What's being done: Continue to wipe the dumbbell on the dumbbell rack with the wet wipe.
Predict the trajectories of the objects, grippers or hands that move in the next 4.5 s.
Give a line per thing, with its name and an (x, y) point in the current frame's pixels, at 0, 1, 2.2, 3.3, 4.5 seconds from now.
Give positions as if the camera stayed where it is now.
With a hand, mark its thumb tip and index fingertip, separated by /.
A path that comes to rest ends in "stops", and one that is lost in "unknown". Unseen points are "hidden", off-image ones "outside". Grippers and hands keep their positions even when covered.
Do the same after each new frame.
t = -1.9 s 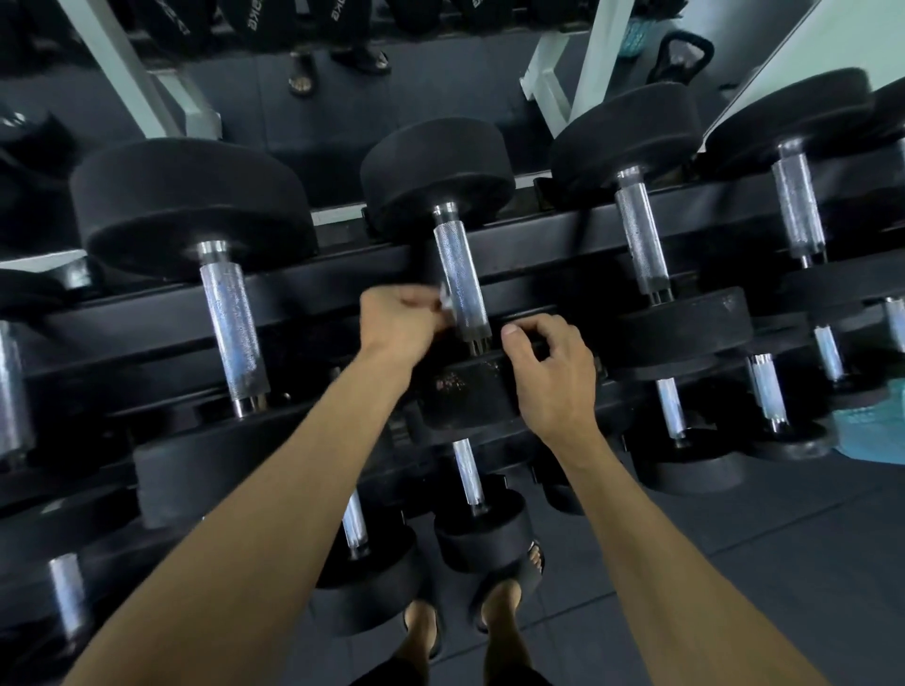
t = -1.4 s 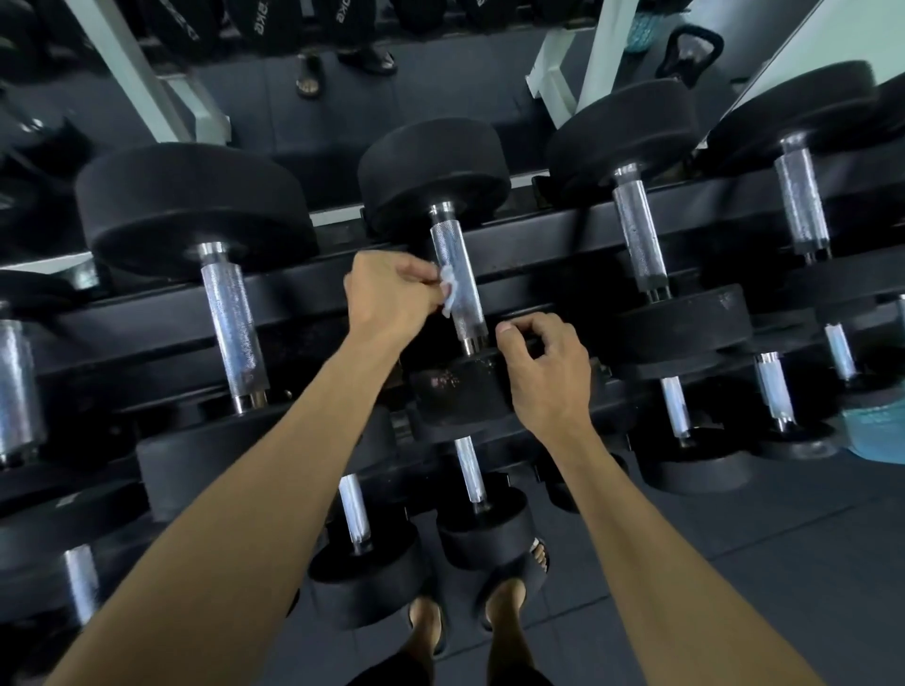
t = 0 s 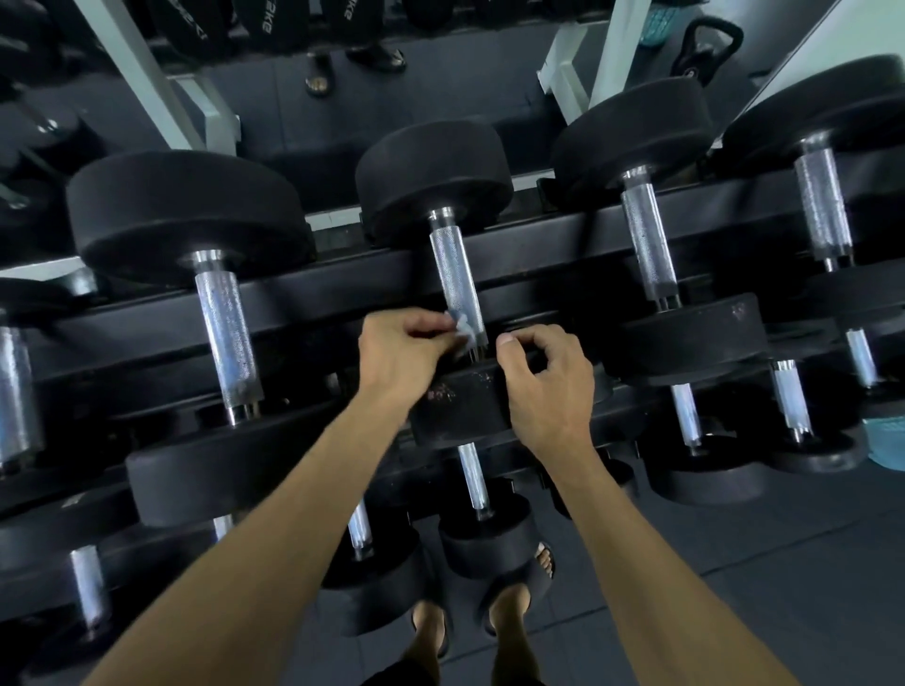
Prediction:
small crumpled pale blue wet wipe: (462, 327) (450, 235) (476, 286) (473, 251) (481, 296)
left hand: (470, 336)/(460, 324) (443, 234)/(452, 217) (477, 302)/(477, 290) (463, 256)/(459, 262) (475, 287)/(469, 303)
right hand: (505, 335)/(496, 345) (508, 334)/(495, 353) (544, 333)/(513, 320) (525, 354)/(539, 312) (528, 349)/(543, 316)

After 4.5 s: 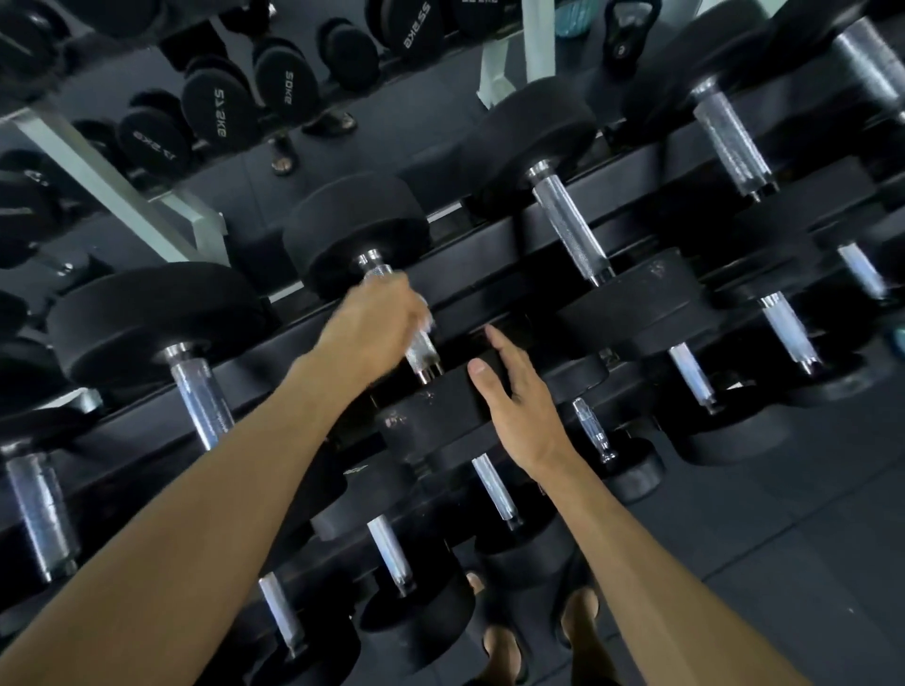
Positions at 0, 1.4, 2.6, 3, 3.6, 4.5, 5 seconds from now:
small crumpled pale blue wet wipe: (426, 320) (219, 434) (202, 357) (199, 361) (246, 451) (233, 388) (212, 348)
left hand: (416, 313)/(418, 328) (160, 485)/(163, 477) (158, 493)/(200, 508) (156, 493)/(200, 498) (160, 498)/(202, 513) stops
right hand: (469, 357)/(486, 322) (236, 438)/(223, 442) (213, 368)/(206, 362) (213, 366)/(203, 368) (267, 465)/(254, 455) (237, 388)/(219, 390) (224, 360)/(207, 350)

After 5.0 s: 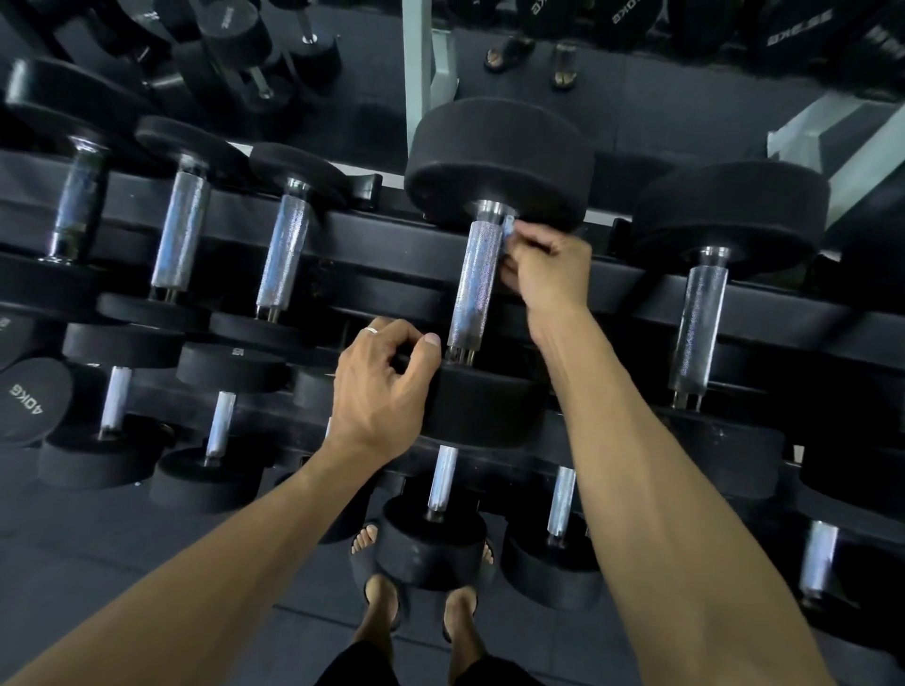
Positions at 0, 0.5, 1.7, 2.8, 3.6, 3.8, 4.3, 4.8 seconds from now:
small crumpled pale blue wet wipe: (508, 226) (494, 298) (468, 238) (460, 251) (449, 286) (451, 276) (450, 339) (488, 314)
left hand: (429, 333)/(430, 363) (428, 333)/(428, 368) (428, 333)/(430, 366) (428, 333)/(429, 364) (427, 333)/(427, 366) (428, 331)/(429, 364) (429, 331)/(428, 365) (464, 328)/(459, 300)
right hand: (506, 243)/(503, 225) (494, 307)/(483, 294) (540, 230)/(485, 239) (568, 212)/(460, 258) (484, 231)/(445, 313) (508, 223)/(442, 299) (469, 357)/(460, 345) (495, 332)/(480, 308)

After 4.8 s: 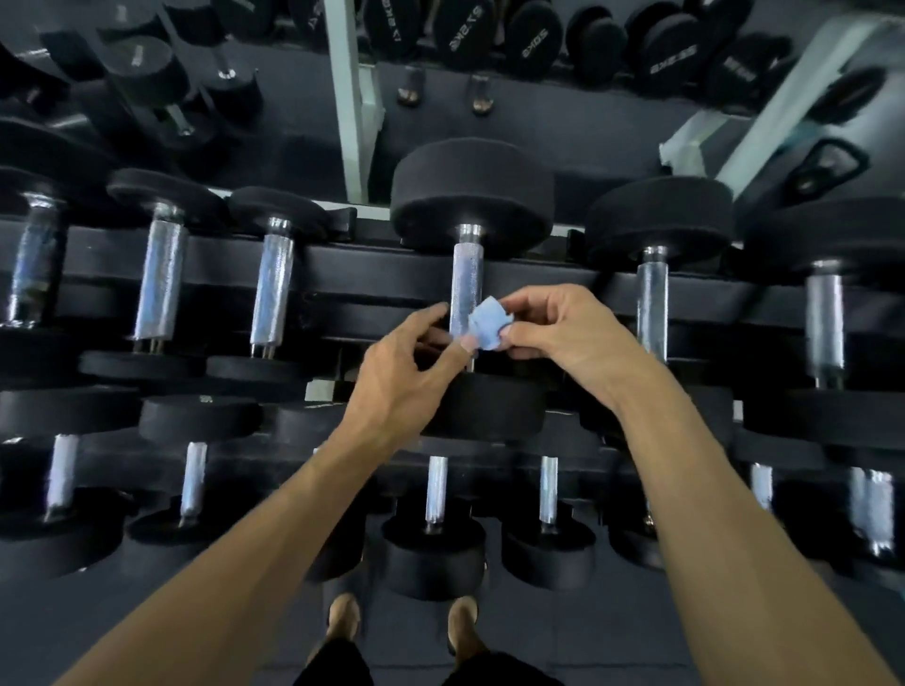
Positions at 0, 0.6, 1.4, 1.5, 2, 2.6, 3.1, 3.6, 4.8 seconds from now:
small crumpled pale blue wet wipe: (489, 322) (442, 253) (447, 264) (454, 239) (451, 278) (453, 279) (454, 311) (456, 344) (463, 273)
left hand: (472, 337)/(460, 314) (440, 262)/(450, 257) (451, 284)/(443, 272) (453, 255)/(444, 243) (456, 300)/(451, 279) (455, 298)/(448, 283) (451, 357)/(447, 344) (457, 355)/(452, 342) (465, 290)/(454, 276)
right hand: (497, 338)/(482, 319) (531, 357)/(511, 353) (517, 355)/(498, 362) (510, 353)/(495, 361) (508, 357)/(490, 365) (501, 364)/(495, 363) (503, 363)/(496, 364) (506, 363)/(499, 361) (500, 354)/(499, 348)

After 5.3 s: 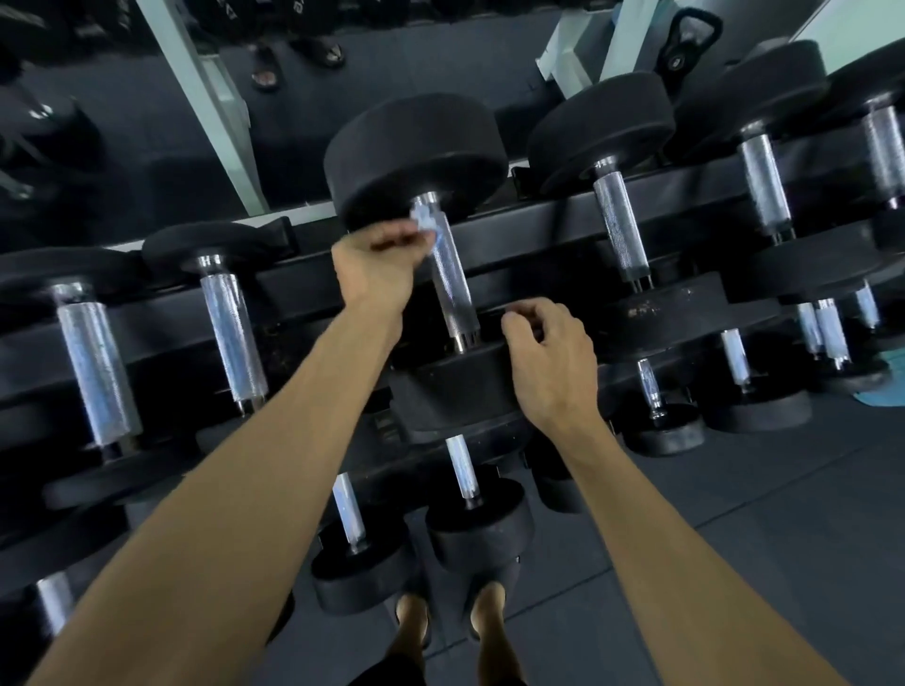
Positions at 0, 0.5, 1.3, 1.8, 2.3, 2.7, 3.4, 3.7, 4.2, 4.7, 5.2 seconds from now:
small crumpled pale blue wet wipe: (424, 221) (438, 261) (460, 276) (465, 277) (472, 294) (459, 244) (462, 236) (454, 230) (473, 285) (427, 329) (263, 395)
left hand: (438, 242)/(422, 231) (444, 274)/(435, 262) (462, 289)/(457, 277) (471, 291)/(459, 281) (474, 303)/(468, 290) (456, 246)/(459, 239) (450, 241)/(455, 249) (451, 231)/(453, 239) (470, 284)/(469, 286) (409, 338)/(423, 330) (245, 398)/(257, 392)
right hand: (509, 315)/(496, 316) (513, 311)/(494, 320) (517, 313)/(494, 321) (577, 300)/(526, 292) (526, 330)/(513, 303) (527, 331)/(510, 306) (527, 330)/(507, 315) (527, 332)/(508, 314) (530, 332)/(508, 315) (464, 341)/(446, 305) (260, 402)/(264, 400)

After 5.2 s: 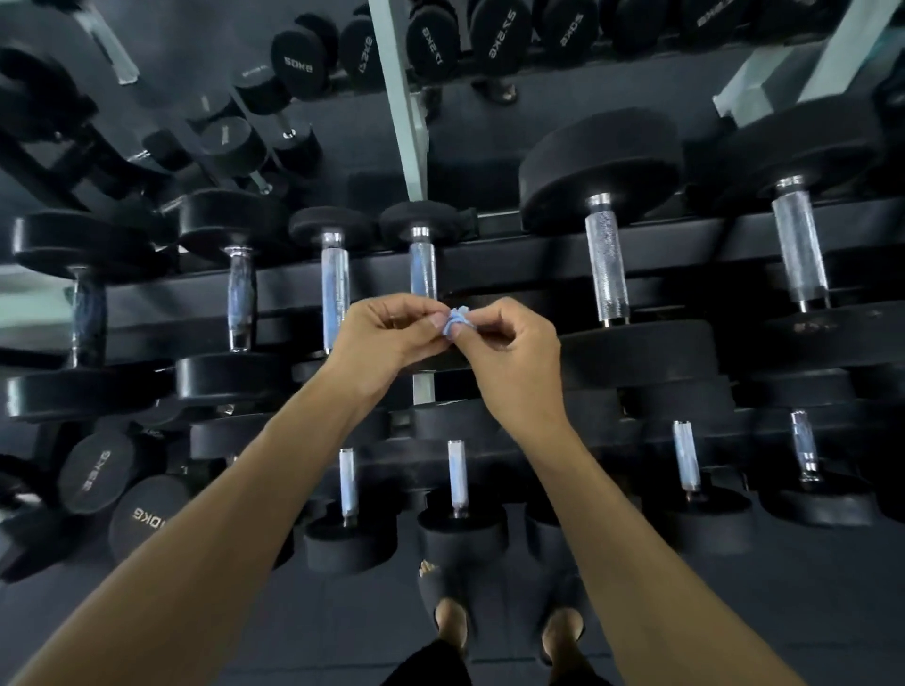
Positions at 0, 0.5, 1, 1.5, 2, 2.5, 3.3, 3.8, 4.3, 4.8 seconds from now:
small crumpled pale blue wet wipe: (455, 321) (456, 297) (433, 242) (432, 276) (435, 316) (441, 332) (437, 278) (438, 240) (446, 323) (444, 317)
left hand: (442, 321)/(453, 317) (423, 352)/(402, 331) (417, 361)/(403, 347) stops
right hand: (453, 326)/(456, 325) (459, 299)/(454, 292) (435, 245)/(430, 239) (434, 275)/(426, 270) (438, 319)/(432, 314) (444, 329)/(435, 326) (440, 290)/(429, 272) (435, 254)/(433, 242) (449, 327)/(433, 315) (468, 249)/(427, 312)

